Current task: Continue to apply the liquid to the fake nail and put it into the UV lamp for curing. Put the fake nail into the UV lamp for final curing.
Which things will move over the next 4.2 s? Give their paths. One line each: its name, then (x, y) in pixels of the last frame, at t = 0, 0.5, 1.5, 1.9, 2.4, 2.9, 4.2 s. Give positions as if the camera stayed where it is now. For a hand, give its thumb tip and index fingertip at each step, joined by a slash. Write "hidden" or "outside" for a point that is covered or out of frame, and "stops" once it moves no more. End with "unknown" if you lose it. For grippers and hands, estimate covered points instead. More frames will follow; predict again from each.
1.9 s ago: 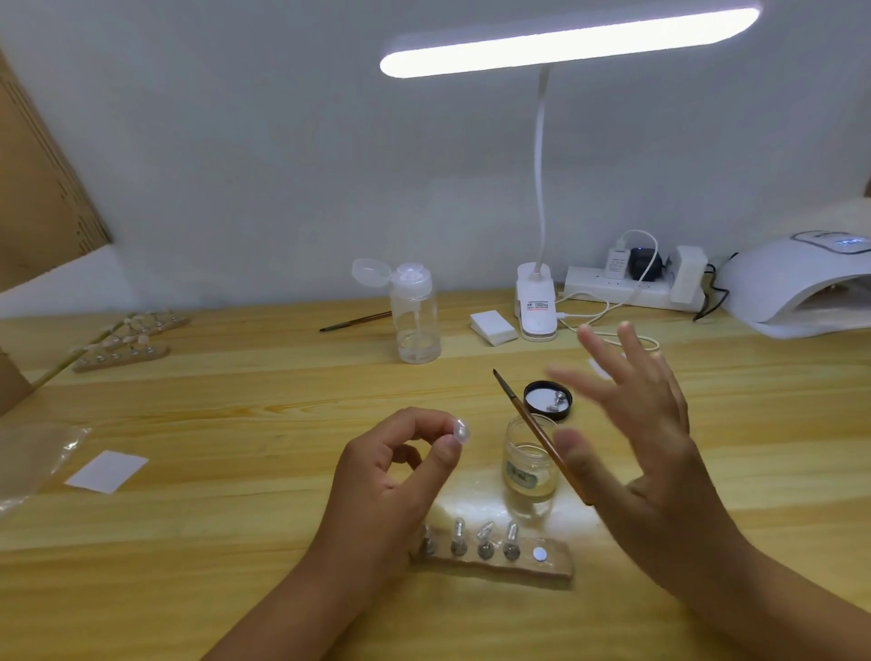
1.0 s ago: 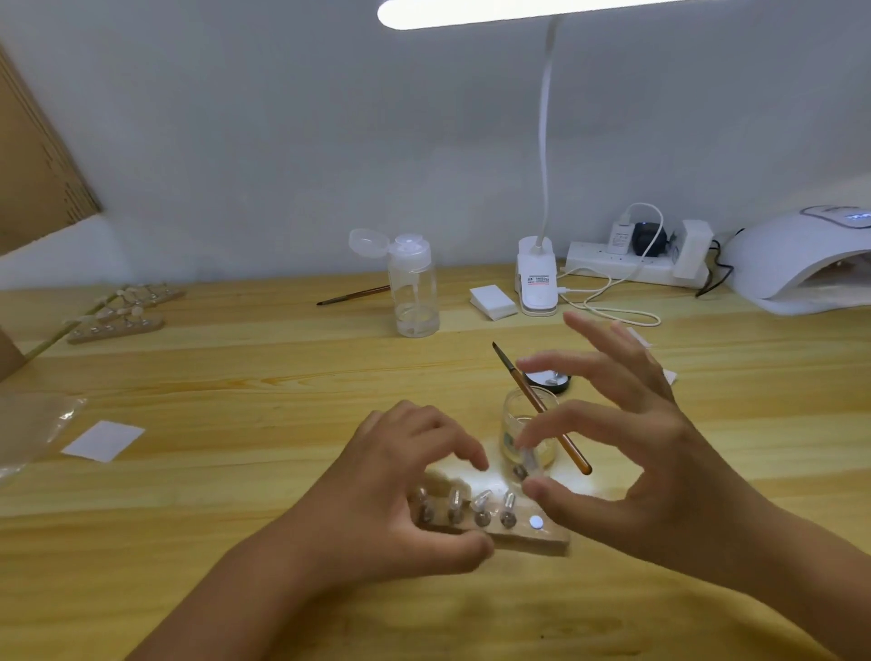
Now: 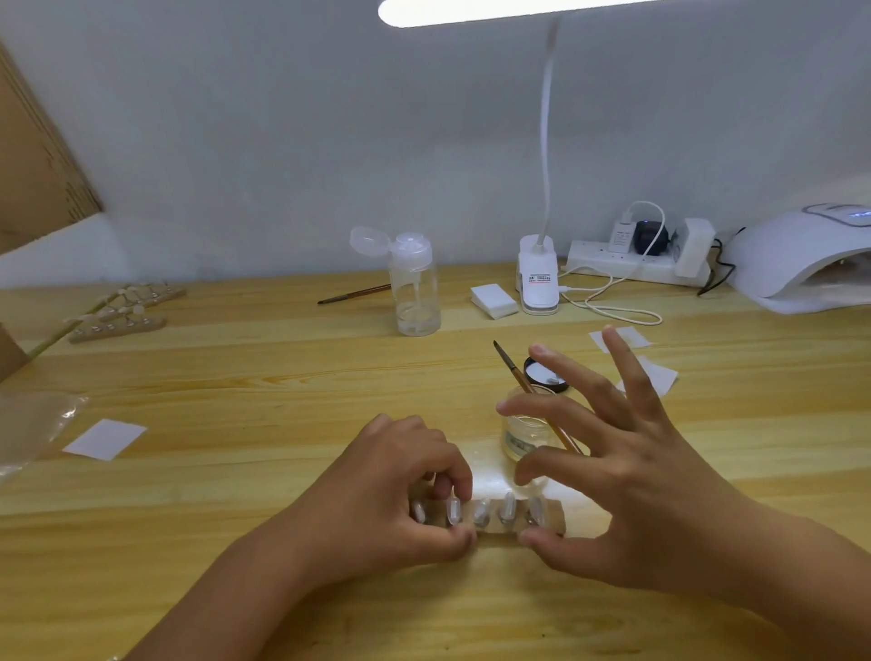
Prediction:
fake nail on small metal stand: (535, 511) (535, 511) (535, 511) (535, 511) (535, 511) (757, 419) (858, 336)
wooden holder strip with fake nails: (486, 518) (497, 520) (498, 524) (498, 526) (504, 531) (710, 454) (828, 340)
left hand: (480, 537)/(469, 509) (490, 538)/(482, 507) (501, 543)/(491, 512) (502, 544)/(491, 513) (505, 553)/(490, 521) (672, 517)/(649, 458) (830, 343)/(803, 338)
right hand: (515, 530)/(526, 491) (508, 514)/(525, 506) (496, 518)/(521, 509) (502, 513)/(515, 505) (518, 546)/(506, 470) (859, 410)/(838, 395) (857, 279)/(859, 286)

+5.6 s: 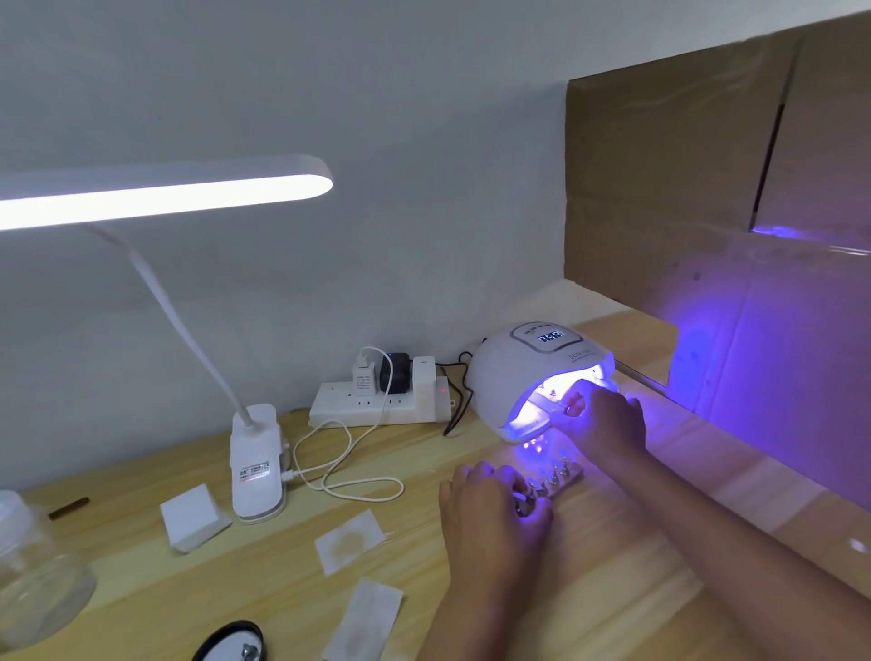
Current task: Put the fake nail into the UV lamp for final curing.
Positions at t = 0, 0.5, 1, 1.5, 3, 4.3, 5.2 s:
wooden holder strip with fake nails: (544, 487) (544, 485) (541, 484) (530, 474) (574, 399) hidden hidden
wooden holder strip with fake nails: (550, 402) (656, 408) (654, 356) (647, 362) (647, 362) (647, 362) hidden
left hand: (544, 489)/(527, 483) (543, 487)/(528, 485) (543, 484)/(528, 480) (519, 474)/(480, 455) (538, 492)/(508, 473) (534, 478)/(509, 464) (551, 525)/(524, 507)
right hand: (556, 412)/(568, 407) (688, 425)/(693, 432) (647, 373)/(636, 366) (594, 457)/(583, 442) (561, 415)/(572, 411) (640, 396)/(636, 379) (571, 344)/(517, 306)

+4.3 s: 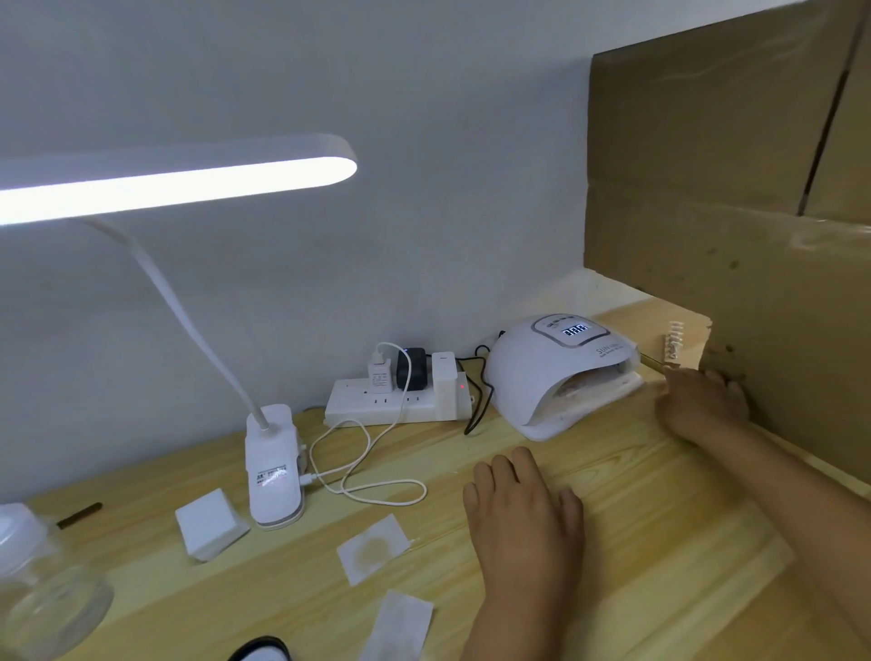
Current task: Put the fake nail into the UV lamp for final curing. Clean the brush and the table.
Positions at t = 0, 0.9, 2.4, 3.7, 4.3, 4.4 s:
white wipe pad: (399, 628) (399, 628) hidden (173, 530) (2, 532) (2, 533)
left hand: (567, 481)/(539, 466) (585, 530)/(555, 511) unknown
right hand: (669, 391)/(664, 372) (598, 338)/(540, 298) (469, 604)/(506, 632) (160, 585)/(119, 573) outside outside

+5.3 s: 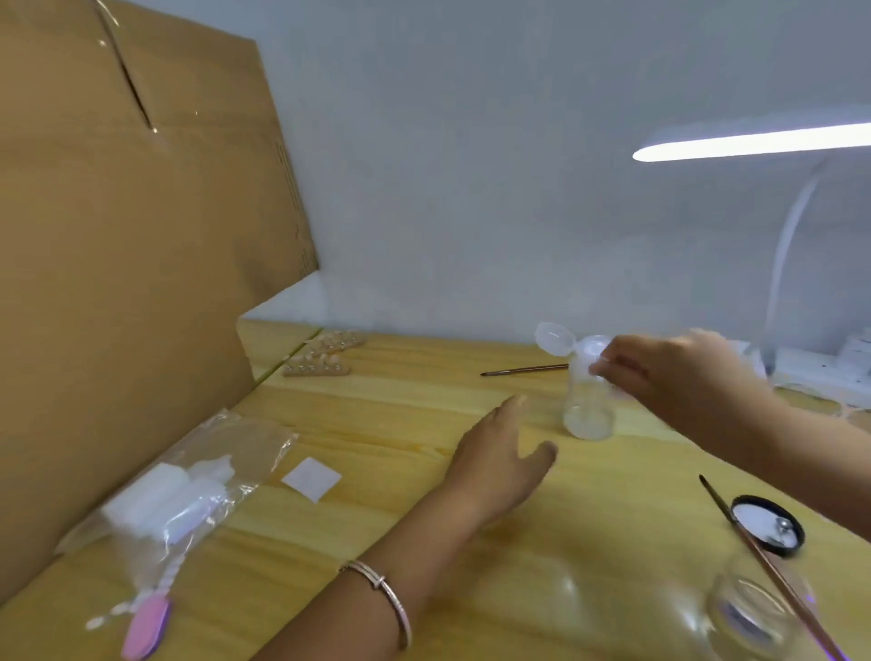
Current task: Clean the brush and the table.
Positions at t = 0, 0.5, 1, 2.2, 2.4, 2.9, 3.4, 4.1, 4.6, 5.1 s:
copper-handled nail brush: (772, 568) (772, 568) (772, 568) (772, 568) (772, 568) (772, 568) (772, 568) (772, 568) (754, 564) (589, 494)
white wipe pad: hidden hidden hidden hidden hidden (399, 642) (429, 537) outside hidden hidden
left hand: (554, 440)/(525, 391) (456, 466)/(477, 424) (440, 467)/(471, 434) (365, 471)/(402, 449) (369, 461)/(405, 444) (369, 467)/(405, 452) (379, 468)/(416, 458) (639, 495)/(656, 479) (680, 519)/(681, 518) (534, 481)/(532, 485)
right hand: (611, 367)/(618, 370) (475, 649)/(485, 526) (545, 630)/(562, 533) (433, 529)/(424, 479) (426, 536)/(418, 482) outside/(391, 607) (391, 614)/(393, 518) outside outside outside

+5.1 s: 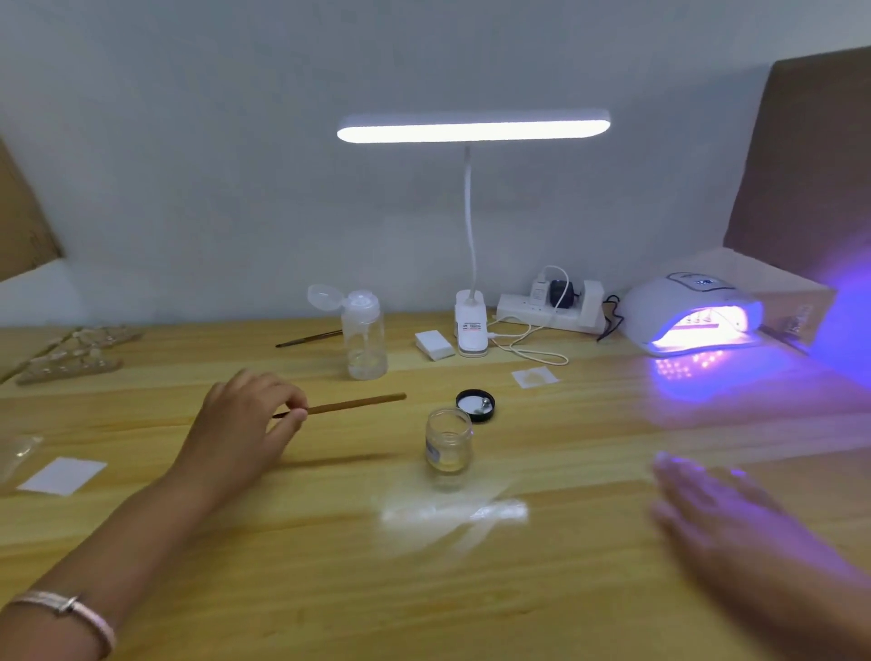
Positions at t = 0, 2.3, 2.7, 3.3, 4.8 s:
copper-handled nail brush: (340, 405) (389, 343) (367, 350) (360, 352) (360, 389)
left hand: (304, 412)/(302, 415) (371, 384)/(383, 386) (352, 386)/(364, 387) (346, 390)/(357, 389) (376, 389)/(388, 362)

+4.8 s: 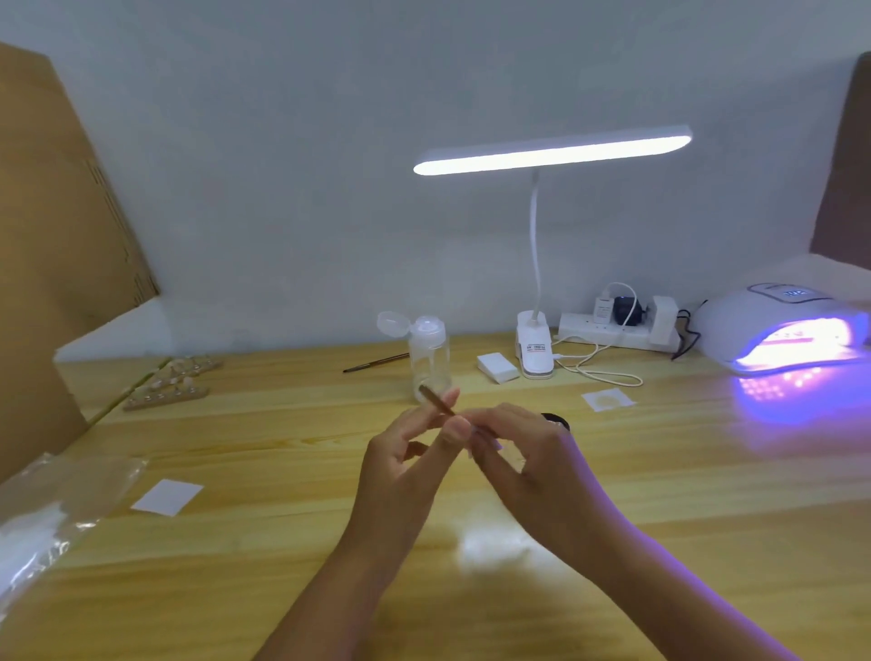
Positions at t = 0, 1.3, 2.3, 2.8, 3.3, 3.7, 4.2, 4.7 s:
copper-handled nail brush: (457, 418) (406, 427) (411, 426) (397, 429) (393, 431) (390, 437) (399, 434) (445, 482)
left hand: (465, 417)/(471, 389) (384, 395)/(403, 378) (386, 397)/(407, 378) (362, 388)/(384, 379) (353, 393)/(371, 384) (348, 393)/(368, 391) (377, 401)/(392, 398) (439, 414)/(457, 409)
right hand: (468, 430)/(454, 431) (442, 456)/(431, 450) (463, 457)/(450, 438) (455, 461)/(459, 490) (461, 446)/(435, 454) (452, 470)/(422, 460) (448, 466)/(433, 438) (434, 466)/(430, 469)

